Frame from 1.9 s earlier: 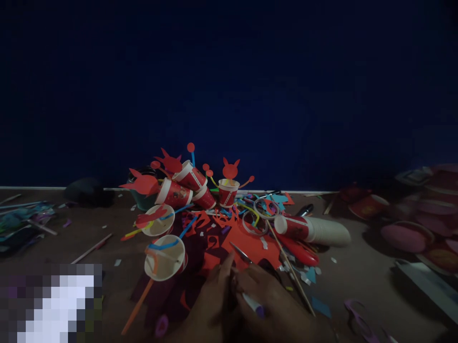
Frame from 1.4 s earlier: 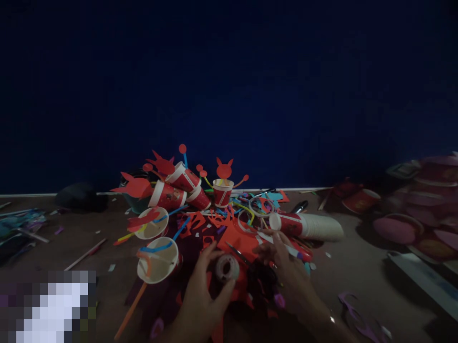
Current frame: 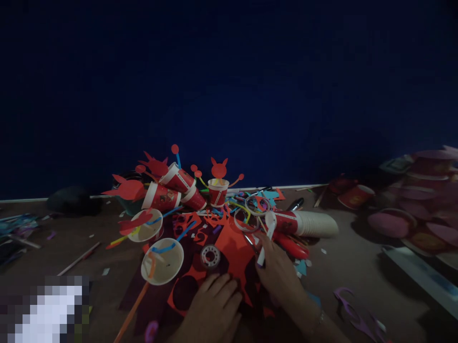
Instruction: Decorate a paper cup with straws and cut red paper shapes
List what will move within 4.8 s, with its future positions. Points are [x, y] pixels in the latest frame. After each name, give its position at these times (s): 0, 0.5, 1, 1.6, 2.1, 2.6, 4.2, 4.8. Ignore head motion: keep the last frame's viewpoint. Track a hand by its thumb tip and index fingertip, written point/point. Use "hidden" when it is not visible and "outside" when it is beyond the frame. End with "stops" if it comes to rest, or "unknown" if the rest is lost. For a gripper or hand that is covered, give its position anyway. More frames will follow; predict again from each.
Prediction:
white marker pen: [266, 245] [234, 257] [254, 250] [249, 258] [272, 251] [246, 233] [239, 237] [217, 240]
small tape roll: [210, 256] [210, 256] [234, 260] [232, 267] stops
red paper sheet with cutouts: [230, 267] [221, 271] [221, 271] [222, 269] [221, 260] [219, 266] [214, 262] [208, 266]
left hand: [242, 312]/[245, 295] [241, 314]/[236, 314] [233, 310]/[234, 317] [216, 286]/[216, 247] [238, 310]/[240, 274] [235, 308]/[236, 280] [225, 301]/[232, 276] [223, 296]/[229, 284]
right hand: [265, 260]/[254, 234] [226, 279]/[220, 247] [240, 268]/[239, 238] [240, 277]/[234, 250] [261, 246]/[252, 238] [242, 227]/[235, 232] [231, 232]/[237, 246] [209, 240]/[216, 251]

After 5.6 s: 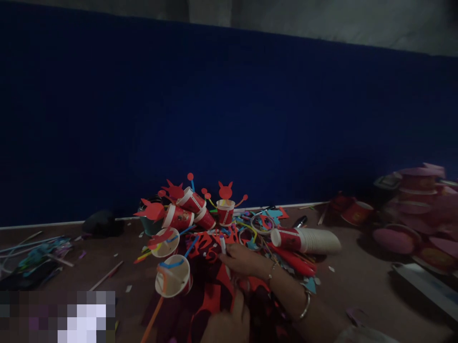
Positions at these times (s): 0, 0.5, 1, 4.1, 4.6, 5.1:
white marker pen: [225, 254] [241, 252] [266, 274] [270, 277] [260, 265] [267, 249]
red paper sheet with cutouts: [219, 289] [223, 284] [232, 272] [239, 314] stops
right hand: [220, 255]/[224, 263] [234, 250]/[242, 263] [257, 268]/[259, 279] [264, 273]/[266, 289] [256, 262]/[259, 272] [261, 245]/[253, 246]

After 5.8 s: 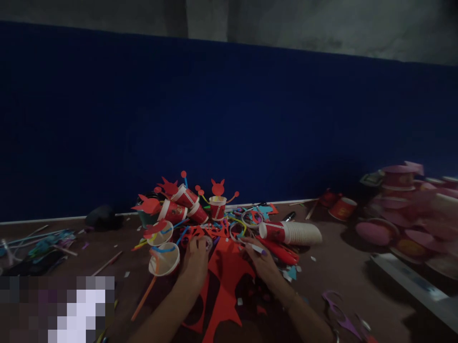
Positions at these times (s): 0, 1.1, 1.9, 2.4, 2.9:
white marker pen: [253, 248] [248, 253] [233, 258] [231, 266] [230, 266]
red paper sheet with cutouts: [227, 278] hidden hidden [212, 275] [212, 275]
right hand: [247, 243]/[240, 241] [241, 254]/[235, 246] [220, 257]/[225, 264] [220, 266]/[227, 268] [223, 271]/[228, 271]

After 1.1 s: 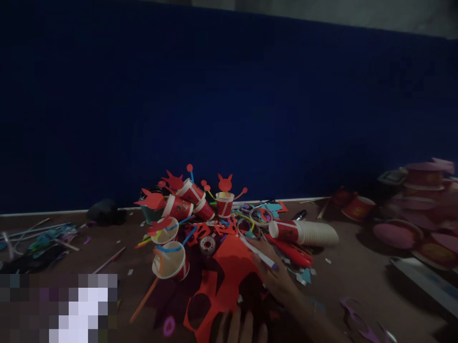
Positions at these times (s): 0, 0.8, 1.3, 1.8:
white marker pen: [260, 254] [244, 258] [240, 267] [240, 267]
right hand: [253, 255]/[245, 246] [230, 258]/[234, 264] [229, 267]/[236, 269] [232, 272]/[237, 272]

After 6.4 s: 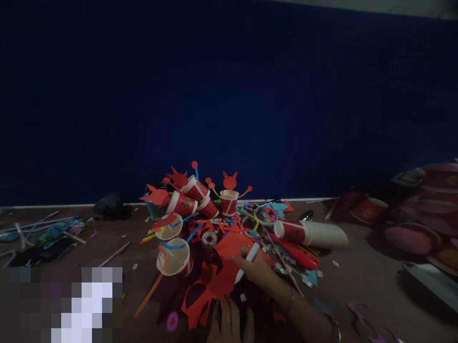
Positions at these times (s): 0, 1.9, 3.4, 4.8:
right hand: [233, 256]/[244, 263] [234, 267]/[239, 269] [235, 272]/[241, 270] [239, 272]/[243, 269]

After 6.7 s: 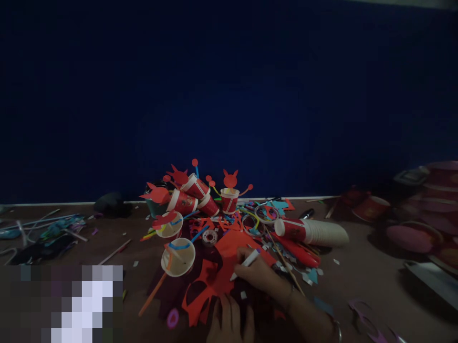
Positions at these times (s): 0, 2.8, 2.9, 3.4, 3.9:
right hand: [237, 269]/[242, 267] [236, 252]/[243, 261] [236, 255]/[243, 260] [235, 263]/[242, 266] [235, 263]/[241, 265]

